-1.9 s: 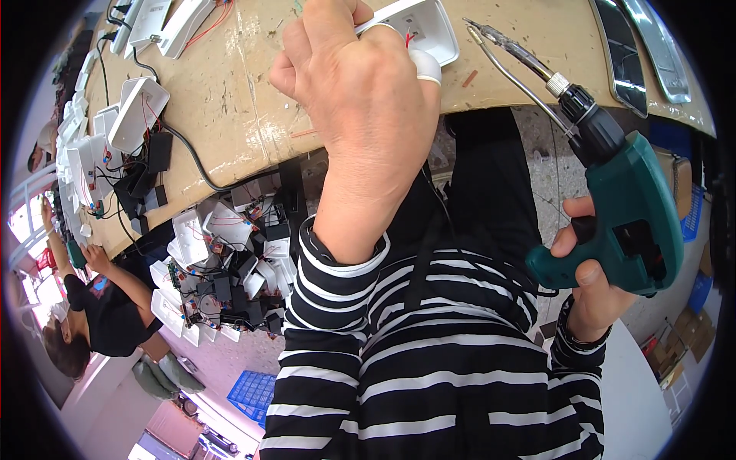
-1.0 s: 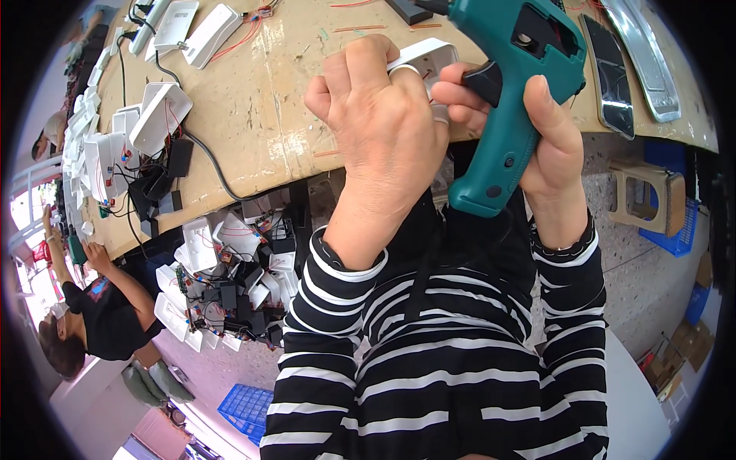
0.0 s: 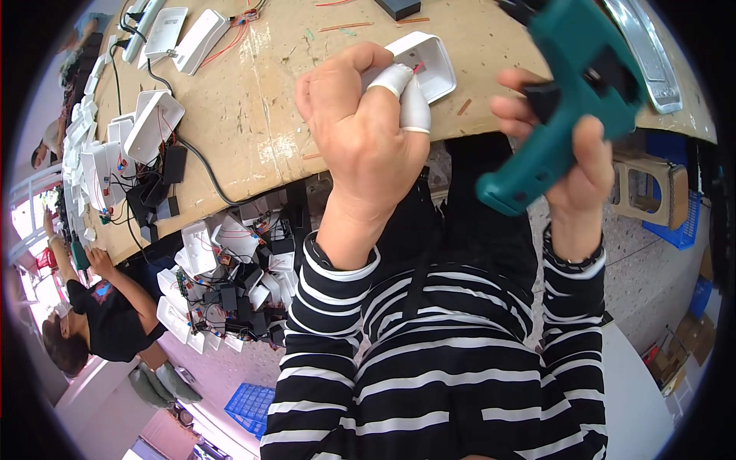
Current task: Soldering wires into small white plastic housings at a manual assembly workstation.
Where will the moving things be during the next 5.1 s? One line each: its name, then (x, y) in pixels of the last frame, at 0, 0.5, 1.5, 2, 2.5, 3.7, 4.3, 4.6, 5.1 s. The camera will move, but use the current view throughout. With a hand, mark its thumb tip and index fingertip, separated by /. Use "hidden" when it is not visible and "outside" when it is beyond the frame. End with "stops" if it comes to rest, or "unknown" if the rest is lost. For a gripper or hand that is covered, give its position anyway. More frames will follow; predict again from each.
green soldering gun: (581, 80) (616, 210) (579, 174) (580, 176) (590, 182) (587, 179) (585, 176) (587, 174) (591, 178)
right hand: (595, 122)/(528, 53) (593, 266)/(587, 177) (541, 224)/(560, 153) (539, 225)/(565, 161) (545, 230)/(571, 167) (541, 228)/(569, 160) (542, 226)/(571, 160) (543, 224)/(574, 157) (545, 230)/(575, 155)

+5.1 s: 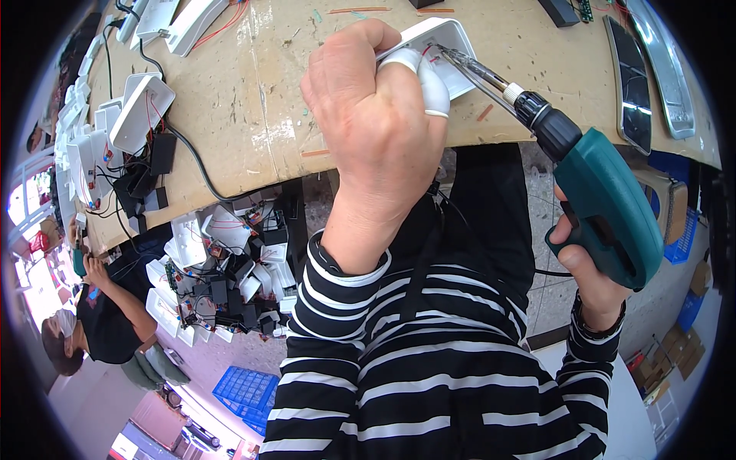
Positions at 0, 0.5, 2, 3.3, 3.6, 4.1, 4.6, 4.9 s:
green soldering gun: (607, 204) (601, 194) (640, 248) (652, 241) (655, 232) (662, 201) (668, 188) (670, 209)
white plastic housing: (434, 58) (433, 56) (433, 94) (82, 132) (86, 143) (82, 149) stops
white plastic housing: (158, 14) (158, 14) (158, 14) (158, 14) (158, 14) (161, 4) outside (449, 72)
left hand: (419, 77)/(406, 74) (419, 76)/(404, 75) (414, 117)/(399, 116) (96, 128)/(84, 124) (94, 132)/(83, 127) (138, 15)/(142, 9) outside (413, 55)/(430, 15)
right hand: (555, 250)/(593, 176) (554, 244)/(579, 163) (601, 296)/(627, 206) (622, 279)/(642, 208) (627, 271)/(643, 200) (639, 240)/(647, 172) (649, 231)/(648, 160) (651, 255)/(652, 179)

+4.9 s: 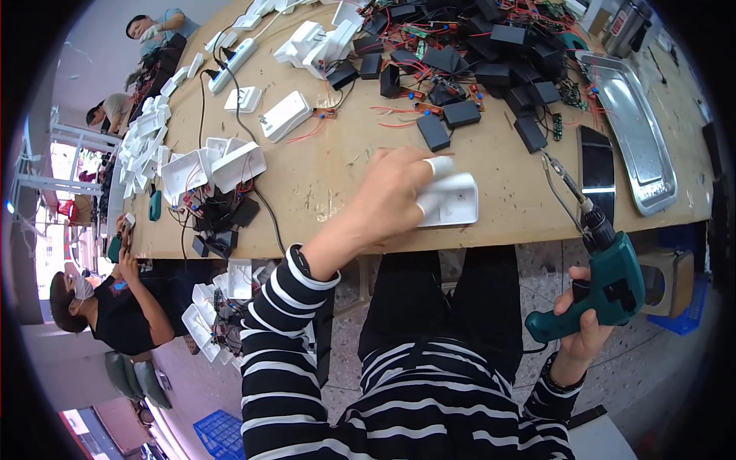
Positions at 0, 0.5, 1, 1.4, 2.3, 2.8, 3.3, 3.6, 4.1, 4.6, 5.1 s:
green soldering gun: (613, 276) (614, 282) (621, 275) (590, 254) (536, 242) (535, 230) (547, 222) (584, 289) (558, 314) (554, 303) (555, 297)
white plastic housing: (443, 201) (440, 203) (440, 203) (440, 203) (440, 203) (440, 203) (450, 197) (457, 198) stops
black box module with red wires: hidden hidden hidden (324, 223) (345, 205) (355, 197) (353, 192) (360, 186) (363, 184) stops
left hand: (425, 188)/(438, 161) (415, 76)/(399, 82) outside (349, 179)/(355, 162) (452, 271)/(459, 257) (442, 234)/(448, 225) (445, 224)/(443, 219) (450, 215)/(444, 211) (448, 208)/(444, 203) (452, 209)/(451, 203) (453, 209)/(453, 204)
right hand: (591, 314)/(601, 257) (593, 316)/(603, 264) (609, 310)/(601, 258) (584, 291)/(569, 237) (540, 283)/(504, 232) (540, 250)/(519, 202) (545, 247)/(529, 202) (560, 324)/(566, 266) (527, 346)/(548, 294) (523, 333)/(551, 283) (523, 327)/(552, 277)

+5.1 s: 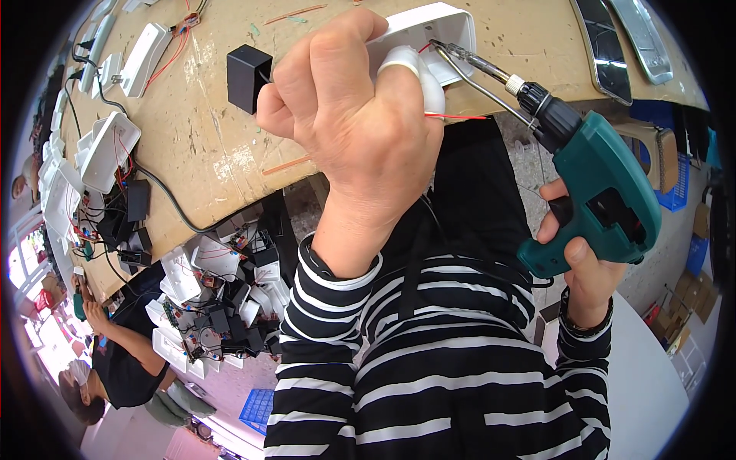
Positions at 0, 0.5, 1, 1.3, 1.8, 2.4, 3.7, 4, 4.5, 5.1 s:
green soldering gun: (605, 187) (606, 187) (606, 190) (611, 195) (610, 200) (609, 205) (604, 203) (604, 201) (633, 247) (645, 240)
white plastic housing: (422, 45) (422, 45) (421, 45) (423, 45) (422, 45) (421, 45) (421, 45) (420, 45) (419, 45) (406, 54)
left hand: (413, 69)/(411, 59) (404, 77)/(401, 68) (410, 73)/(409, 61) (409, 74)/(405, 61) (400, 76)/(396, 64) (414, 71)/(411, 57) (411, 69)/(410, 58) unknown

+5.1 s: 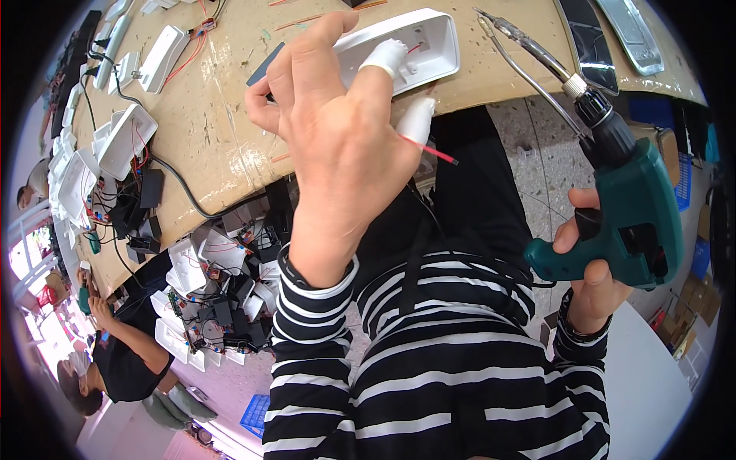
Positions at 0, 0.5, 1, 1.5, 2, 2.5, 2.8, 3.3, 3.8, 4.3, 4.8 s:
green soldering gun: (635, 213) (632, 214) (630, 208) (608, 208) (537, 56) (528, 60) (590, 105) (595, 195) (585, 197) (579, 180) (581, 173)
white plastic housing: (397, 53) (392, 51) (392, 51) (404, 46) (402, 46) (403, 40) stops
left hand: (412, 100)/(397, 60) (397, 158)/(410, 143) (406, 99)/(408, 85) (409, 80)/(405, 70) (420, 94)/(408, 71) (394, 59)/(391, 46) (396, 53)/(388, 48) (396, 57)/(387, 50) (395, 54)/(388, 48) (396, 57)/(389, 51) (395, 48)/(391, 32)
right hand: (596, 272)/(607, 173) (600, 270)/(613, 175) (599, 265)/(605, 171) (580, 263)/(583, 172) (574, 82)/(490, 33) (562, 85)/(487, 34) (603, 158)/(546, 79) (570, 248)/(575, 163) (548, 248)/(562, 165) (531, 242)/(557, 154) (529, 234)/(560, 150)

